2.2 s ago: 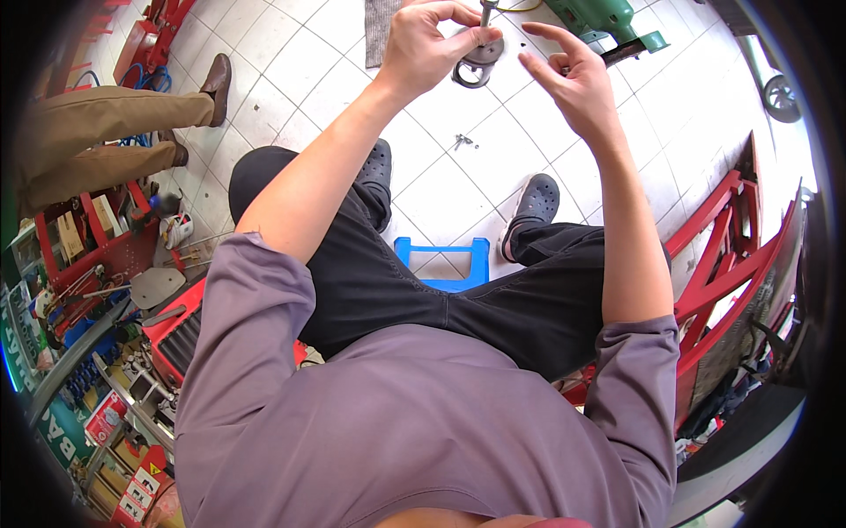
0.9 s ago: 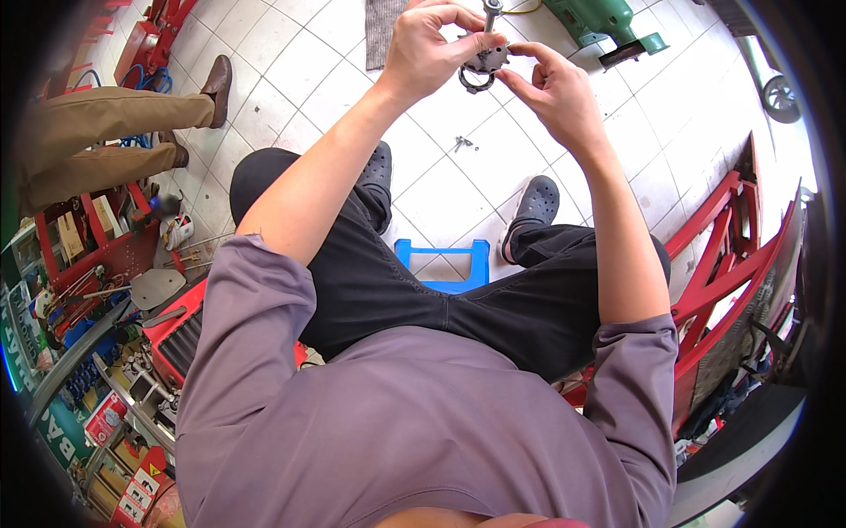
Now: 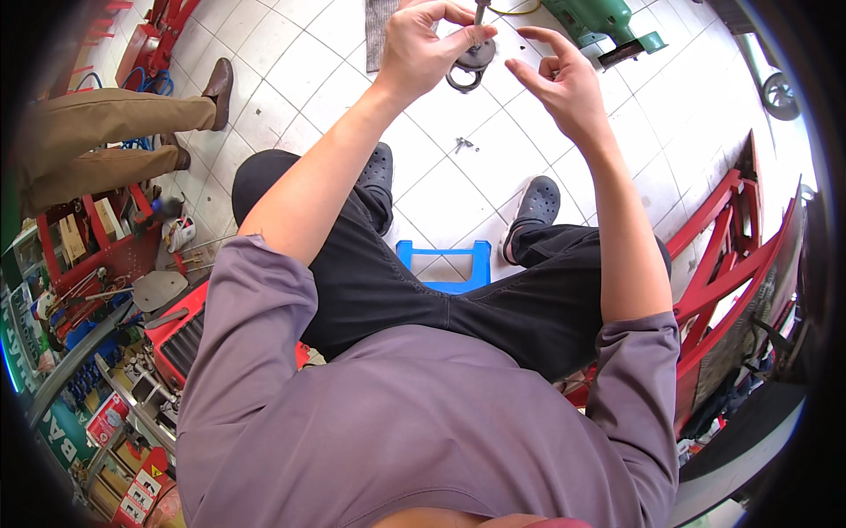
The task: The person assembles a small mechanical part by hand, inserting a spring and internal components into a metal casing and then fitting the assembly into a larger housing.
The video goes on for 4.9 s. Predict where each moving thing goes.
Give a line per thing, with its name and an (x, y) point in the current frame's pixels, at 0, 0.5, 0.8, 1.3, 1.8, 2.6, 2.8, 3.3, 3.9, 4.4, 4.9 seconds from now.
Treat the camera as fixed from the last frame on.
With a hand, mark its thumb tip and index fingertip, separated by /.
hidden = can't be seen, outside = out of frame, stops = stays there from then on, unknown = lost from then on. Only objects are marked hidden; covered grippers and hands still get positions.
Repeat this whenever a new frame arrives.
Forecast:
metal shaft with toothed disc and ring bracket: (475, 54) (479, 58) (483, 58) (482, 58) (474, 48) (508, 105) (514, 120) (547, 117) (550, 121) (558, 113) (541, 123)
left hand: (484, 27)/(470, 29) (489, 43)/(475, 22) (489, 41)/(479, 35) (488, 40)/(482, 34) (481, 27)/(462, 23) (523, 95)/(515, 79) (536, 106)/(525, 91) (553, 169)/(561, 90) (466, 9)/(469, 9) (548, 176)/(543, 96) (555, 160)/(535, 152)
right hand: (507, 65)/(519, 36) (491, 80)/(512, 34) (492, 79)/(509, 37) (496, 72)/(509, 49) (478, 94)/(487, 107) (494, 60)/(507, 54) (524, 52)/(535, 72) (613, 34)/(594, 72) (613, 27)/(610, 81) (649, 34)/(642, 68) (625, 26)/(609, 55)

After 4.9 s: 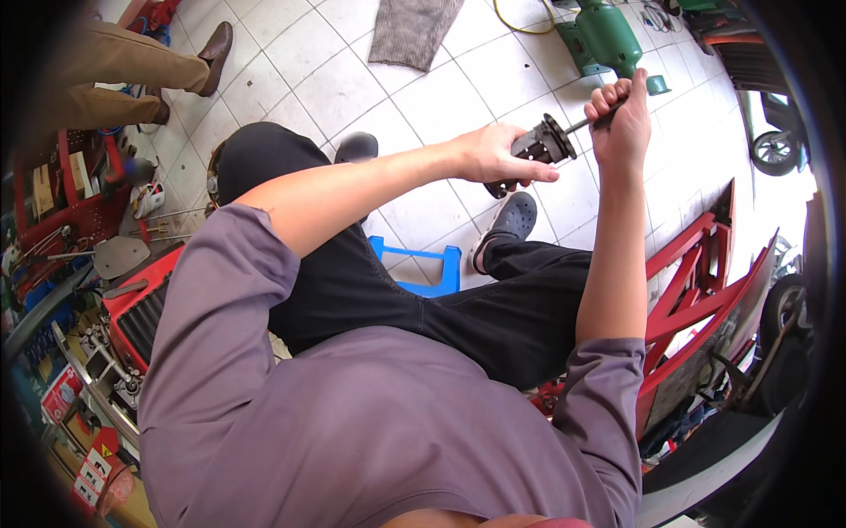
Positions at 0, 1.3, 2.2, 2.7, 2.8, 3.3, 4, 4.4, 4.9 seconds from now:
metal shaft with toothed disc and ring bracket: (545, 144) (510, 38) (511, 48) (512, 31) (525, 51) (530, 135) (589, 132) (583, 133) (581, 134)
left hand: (554, 181)/(532, 170) outside/(537, 33) (543, 3)/(539, 42) (541, 45)/(530, 55) (542, 69)/(530, 72) (527, 180)/(512, 150) (554, 142)/(550, 94) (544, 130)/(542, 120) (541, 129)/(539, 123)
right hand: (644, 70)/(622, 93) (469, 157)/(469, 146) (467, 153)/(466, 145) (508, 78)/(505, 82) (581, 21)/(550, 21) (650, 67)/(632, 105) (649, 85)/(633, 128) (644, 85)/(628, 128) (638, 88)/(621, 129)

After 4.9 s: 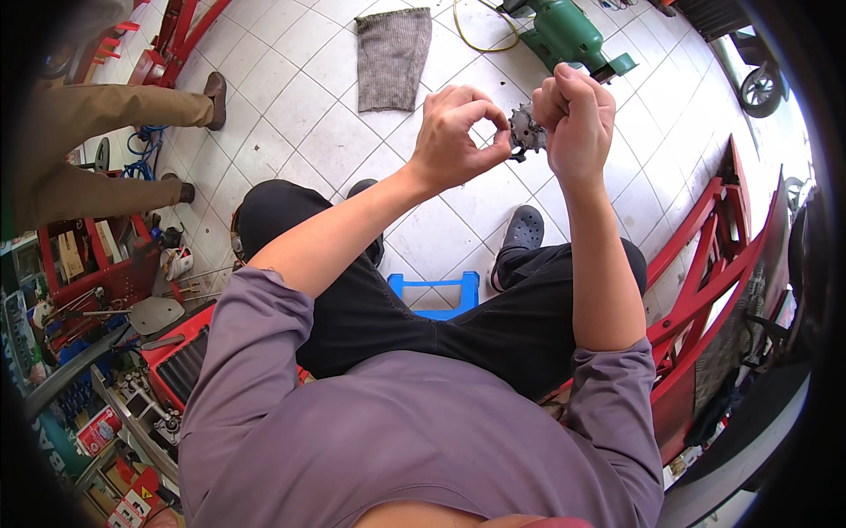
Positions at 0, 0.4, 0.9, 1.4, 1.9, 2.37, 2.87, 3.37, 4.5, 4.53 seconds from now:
metal shaft with toothed disc and ring bracket: (525, 129) (514, 141) (541, 132) (537, 132) (512, 149) (511, 130) (467, 100) (454, 91) (435, 86) (434, 86)
left hand: (503, 138)/(499, 133) (319, 9)/(316, 8) (509, 136)/(511, 131) (510, 135)/(509, 132) (415, 25)/(410, 22) (517, 136)/(518, 115) (475, 80)/(478, 64) (460, 67)/(461, 51) (431, 48)/(442, 42) (430, 48)/(438, 46)
right hand: (562, 68)/(562, 113) (560, 73)/(564, 122) (587, 70)/(584, 116) (580, 66)/(577, 114) (555, 78)/(558, 125) (512, 78)/(500, 98) (522, 91)/(509, 81) (478, 111)/(475, 91) (489, 98)/(490, 99) (487, 100)/(488, 100)

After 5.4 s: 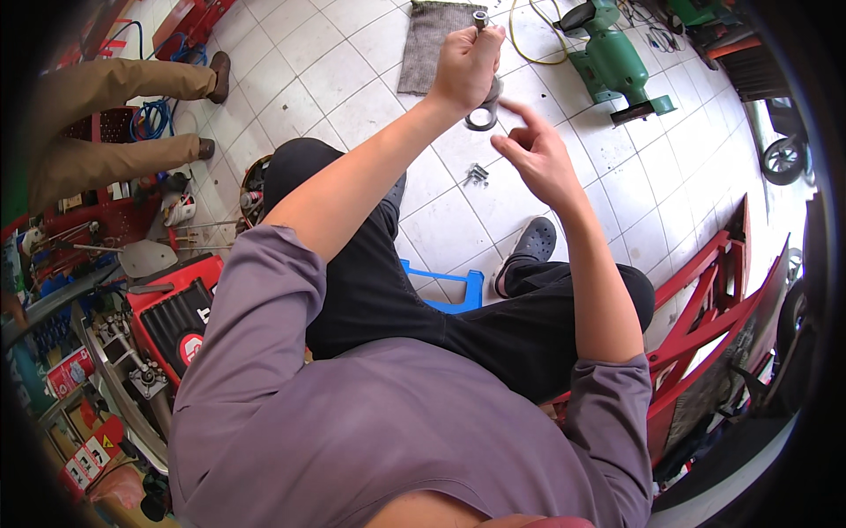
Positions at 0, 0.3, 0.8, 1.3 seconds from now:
left hand: (500, 28)/(486, 64) (502, 28)/(487, 67) (507, 36)/(482, 67) (485, 20)/(461, 50)
right hand: (488, 154)/(482, 139) (473, 177)/(465, 179) (511, 116)/(519, 90) (485, 145)/(513, 90)

